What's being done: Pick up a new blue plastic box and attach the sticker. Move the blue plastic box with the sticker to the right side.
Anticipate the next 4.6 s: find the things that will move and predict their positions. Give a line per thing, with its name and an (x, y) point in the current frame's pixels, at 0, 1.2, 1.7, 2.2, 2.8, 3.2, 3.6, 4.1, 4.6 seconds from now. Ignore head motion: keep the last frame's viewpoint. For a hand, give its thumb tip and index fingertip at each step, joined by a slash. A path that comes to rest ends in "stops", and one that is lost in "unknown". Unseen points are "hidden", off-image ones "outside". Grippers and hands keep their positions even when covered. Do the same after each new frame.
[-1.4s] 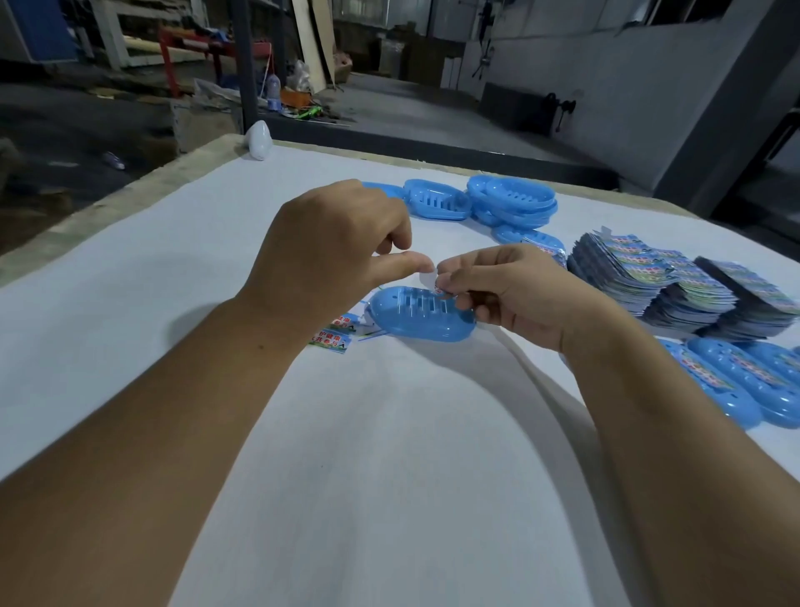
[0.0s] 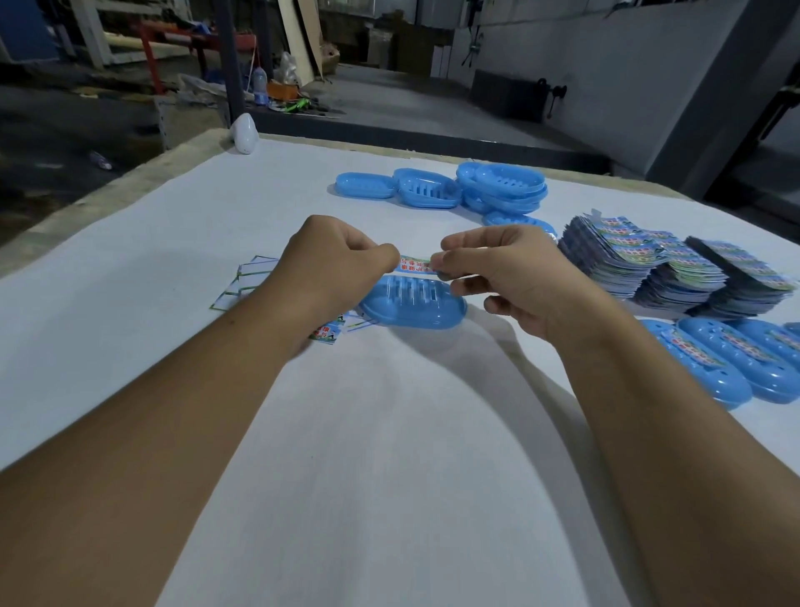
blue plastic soap box: (414, 303) (416, 310) (418, 308) (414, 303) (410, 299) (467, 291) (526, 337) (575, 333) hidden
colorful sticker: (415, 265) hidden hidden (416, 286) (421, 290) (478, 292) hidden hidden hidden
left hand: (391, 252)/(378, 273) (406, 275)/(382, 289) (412, 266)/(378, 271) (371, 233)/(359, 252) (376, 236)/(361, 249) (378, 238)/(360, 257) (383, 242)/(365, 265) (384, 246)/(366, 269) (374, 247)/(359, 266)
right hand: (430, 260)/(439, 250) (415, 281)/(432, 265) (409, 283)/(432, 273) (434, 257)/(429, 259) (397, 312)/(402, 290) (433, 298)/(483, 284) (496, 337)/(555, 333) (559, 329)/(597, 317) (473, 292)/(482, 286)

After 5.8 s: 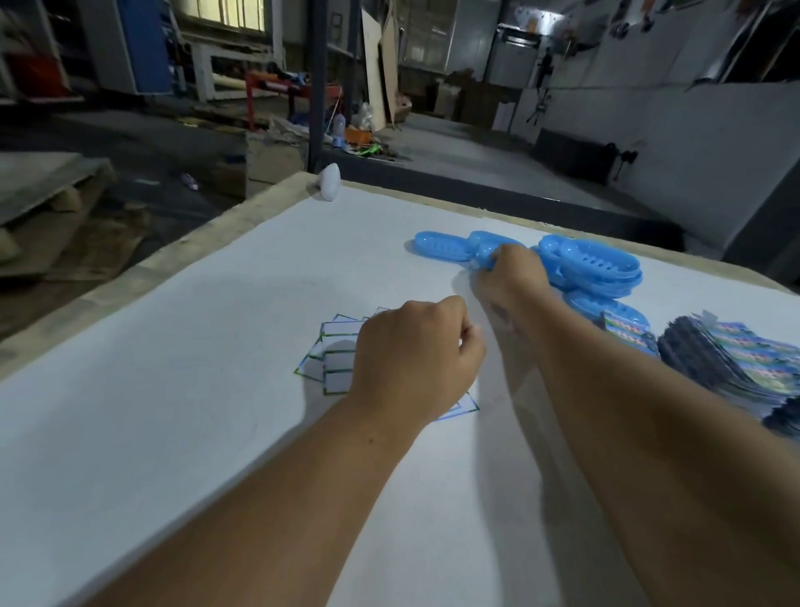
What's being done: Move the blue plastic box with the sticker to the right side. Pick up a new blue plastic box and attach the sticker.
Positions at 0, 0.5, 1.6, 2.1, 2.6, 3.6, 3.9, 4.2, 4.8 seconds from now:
blue plastic soap box: (494, 249) (516, 247) (504, 398) stops
sticker backing sheet: hidden hidden hidden (405, 393) (434, 325) (508, 328) (520, 328) (518, 330) (450, 328)
colorful sticker: hidden hidden hidden hidden (431, 337) (505, 342) stops
left hand: (471, 319)/(450, 331) (479, 322)/(459, 290) (490, 384)/(489, 316) (440, 383)/(398, 327) (432, 292)/(429, 311) (473, 325)/(475, 352) (485, 329)/(492, 350) (490, 332)/(497, 355) (419, 319)/(392, 344)
right hand: (490, 275)/(494, 277) (544, 236)/(534, 246) (499, 362)/(504, 350) (504, 356)/(503, 350) (525, 335)/(525, 326) (536, 323)/(553, 324) (511, 333)/(517, 356) (513, 334)/(507, 356) (527, 340)/(534, 363)

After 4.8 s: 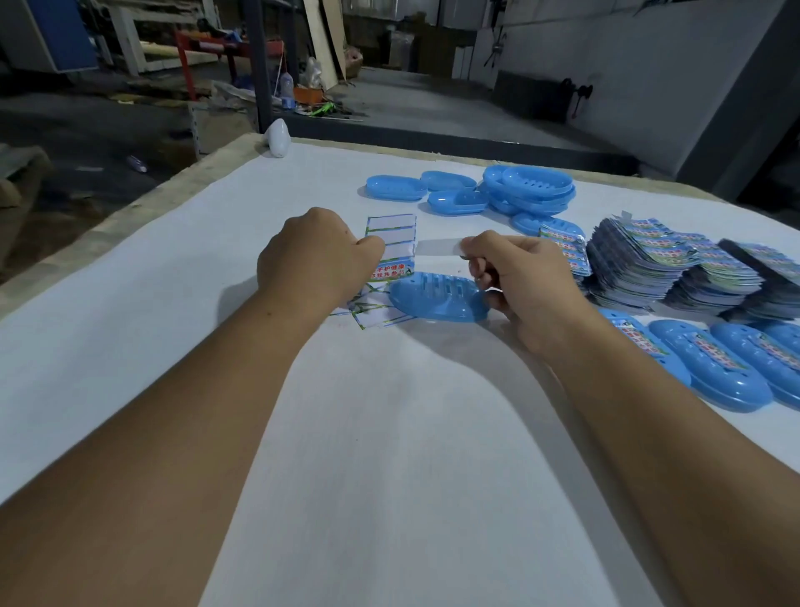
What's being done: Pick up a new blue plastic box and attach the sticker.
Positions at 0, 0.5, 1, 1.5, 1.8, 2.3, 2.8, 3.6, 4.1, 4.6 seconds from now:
sticker backing sheet: (391, 247) (360, 277) hidden hidden hidden hidden hidden hidden hidden hidden
colorful sticker: (441, 247) (448, 247) (447, 251) (442, 253) (441, 253) (443, 265) (439, 282) (442, 285) (439, 286) (445, 287)
left hand: (362, 242)/(341, 266) (334, 253)/(317, 255) (448, 245)/(444, 261) (424, 247)/(423, 263) (421, 247)/(417, 264) (431, 250)/(414, 273) (429, 268)/(396, 287) (428, 274)/(403, 287) (432, 267)/(398, 263) (426, 232)/(406, 242)
right hand: (457, 246)/(462, 263) (464, 245)/(467, 262) (451, 245)/(456, 266) (464, 237)/(463, 263) (457, 246)/(463, 267) (458, 254)/(470, 278) (445, 276)/(473, 293) (446, 282)/(477, 291) (439, 278)/(477, 295) (413, 314)/(429, 258)

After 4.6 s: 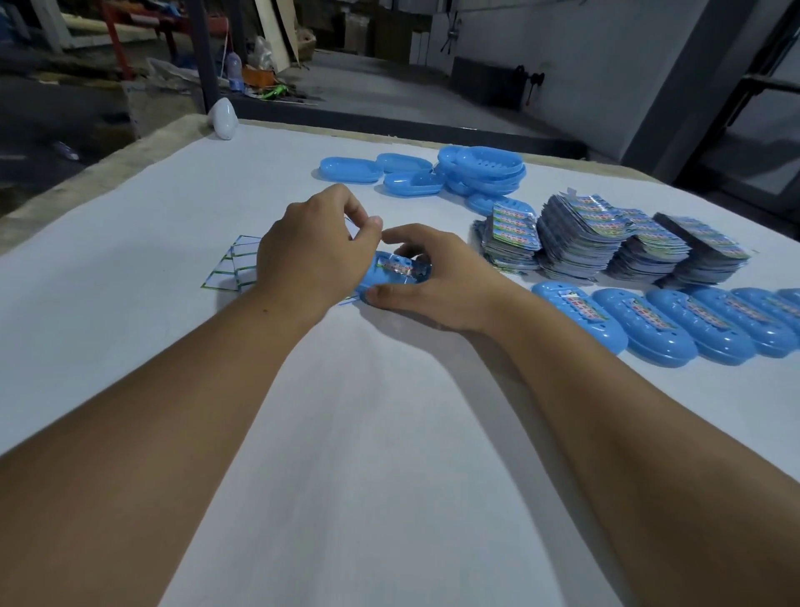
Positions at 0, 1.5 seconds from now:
blue plastic soap box: (390, 274) (567, 301)
left hand: (377, 210)/(357, 221) (385, 219)/(373, 231)
right hand: (367, 293)/(382, 237) (523, 293)/(542, 267)

